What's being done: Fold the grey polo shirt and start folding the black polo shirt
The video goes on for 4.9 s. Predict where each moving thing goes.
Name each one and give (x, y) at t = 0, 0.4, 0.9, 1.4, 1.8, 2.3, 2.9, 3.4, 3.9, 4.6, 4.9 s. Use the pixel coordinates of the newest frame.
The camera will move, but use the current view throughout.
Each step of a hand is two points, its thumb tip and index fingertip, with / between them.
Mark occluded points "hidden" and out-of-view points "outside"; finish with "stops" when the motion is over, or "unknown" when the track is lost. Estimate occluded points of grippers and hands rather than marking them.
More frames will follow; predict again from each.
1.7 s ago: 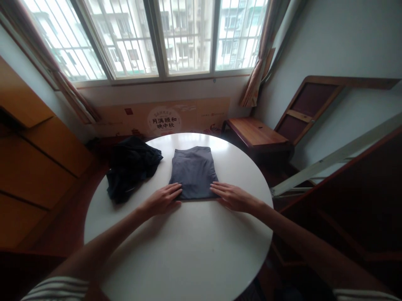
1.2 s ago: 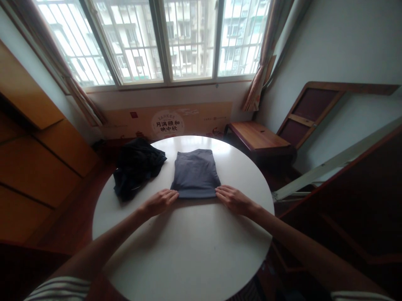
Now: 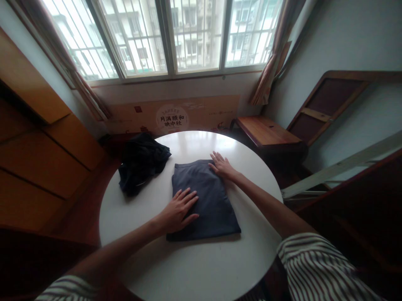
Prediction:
grey polo shirt: (202, 201) (200, 199) (201, 208) (200, 201) (201, 214) (200, 213) (201, 185) (200, 185) (199, 186) (199, 186) (203, 184)
left hand: (197, 220)/(200, 199) (170, 234)/(186, 228) (172, 236)/(181, 230) (172, 209)/(171, 215) (172, 243)/(177, 238) (172, 239)/(183, 228) (187, 183)/(185, 179) (181, 181)/(172, 174) (194, 183)/(195, 173) (187, 203)/(194, 190) (185, 187)/(186, 175)
right hand: (207, 171)/(205, 163) (236, 241)/(221, 225) (241, 249)/(229, 235) (235, 214)/(227, 212) (230, 231)/(214, 219) (228, 218)/(216, 212) (220, 178)/(215, 173) (217, 174)/(219, 169) (197, 185)/(197, 173) (220, 203)/(209, 188) (225, 181)/(222, 176)

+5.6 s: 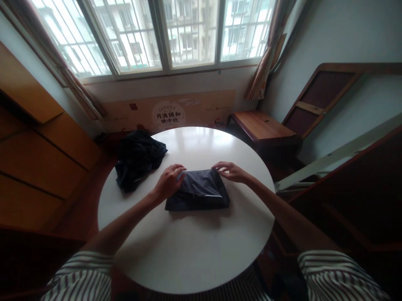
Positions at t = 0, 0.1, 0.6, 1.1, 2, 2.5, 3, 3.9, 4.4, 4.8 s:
left hand: (187, 177)/(189, 173) (201, 191)/(203, 183) (212, 192)/(218, 185) (174, 186)/(188, 181) (215, 196)/(217, 194) (211, 195)/(215, 190) (191, 195)/(201, 188) (179, 192)/(184, 186) (196, 175)/(195, 178) (213, 170)/(215, 175)
right hand: (218, 173)/(212, 170) (218, 173)/(210, 171) (218, 176)/(209, 172) (219, 173)/(210, 173) (219, 171)/(211, 171) (215, 174)/(222, 180) (216, 181)/(223, 185) (216, 181)/(221, 186) (220, 175)/(221, 175) (217, 174)/(216, 173)

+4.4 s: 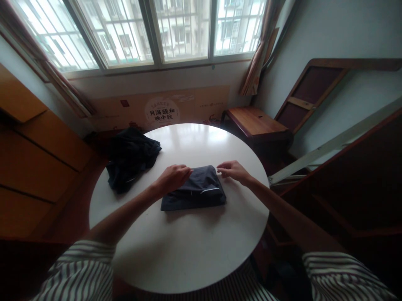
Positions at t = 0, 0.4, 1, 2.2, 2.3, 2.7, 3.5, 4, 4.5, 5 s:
grey polo shirt: (194, 188) (193, 189) (193, 188) (197, 184) (197, 185) (196, 184) (197, 185) (197, 190) (197, 198) (198, 199)
left hand: (192, 173)/(191, 176) (208, 167)/(211, 172) (191, 169)/(190, 166) (174, 200)/(177, 198) (171, 184)/(170, 192) (174, 178)/(172, 176) (172, 175)/(174, 175) (179, 190)/(174, 178) (176, 177)/(177, 176) (177, 172)/(178, 175)
right hand: (216, 172)/(217, 172) (213, 171)/(212, 170) (210, 169)/(207, 167) (232, 189)/(217, 185) (226, 180)/(216, 175) (190, 188)/(188, 188) (174, 192)/(177, 196) (183, 172)/(172, 171) (193, 170)/(194, 172) (189, 171)/(191, 176)

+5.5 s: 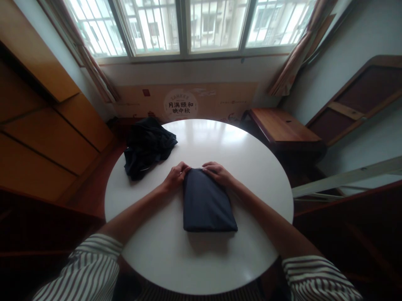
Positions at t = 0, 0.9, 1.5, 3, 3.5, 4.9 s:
grey polo shirt: (207, 201) (208, 200) (206, 199) (212, 208) (212, 206) (254, 164)
left hand: (191, 167)/(190, 171) (188, 173)/(190, 172) (186, 169)/(188, 170) (223, 174)/(222, 170) (221, 171)/(218, 170) (240, 167)/(242, 158)
right hand: (203, 170)/(201, 173) (207, 167)/(205, 170) (190, 232)/(178, 210) (185, 243)/(179, 214) (187, 244)/(182, 208) (256, 182)/(247, 169)

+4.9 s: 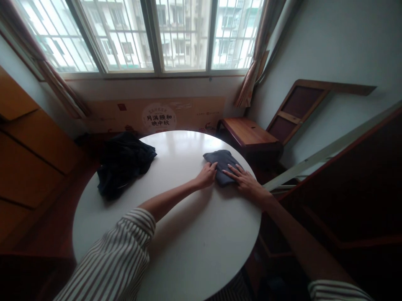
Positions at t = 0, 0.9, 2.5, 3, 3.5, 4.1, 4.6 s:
black polo shirt: (125, 160) (125, 160) (129, 151) (165, 177) (181, 201) (183, 203) (179, 191)
left hand: (216, 171)/(217, 163) (227, 184)/(235, 176) (128, 106)/(130, 109) (172, 173)/(172, 163) (158, 171)/(156, 184) (170, 176)/(171, 173) (159, 157)/(155, 168)
right hand: (231, 183)/(222, 172) (211, 162)/(210, 152) (191, 176)/(190, 163) (190, 181)/(187, 179) (228, 152)/(219, 166) (196, 186)/(193, 167) (191, 206)/(183, 192)

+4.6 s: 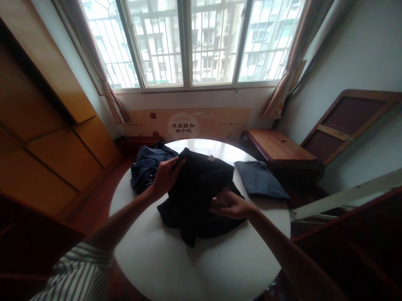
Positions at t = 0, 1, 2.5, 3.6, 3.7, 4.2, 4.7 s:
black polo shirt: (200, 196) (205, 168) (191, 202) (196, 212) (196, 214) (197, 222) (196, 196)
left hand: (186, 161)/(181, 171) (188, 144)/(189, 141) (167, 192)/(166, 183) (188, 158)/(189, 155) (184, 165)/(190, 161) (176, 180)/(178, 180) (173, 130)/(174, 127)
right hand: (211, 212)/(204, 197) (216, 154)/(220, 147) (227, 226)/(220, 226) (257, 163)/(252, 156) (266, 168)/(263, 162) (225, 180)/(218, 177) unknown

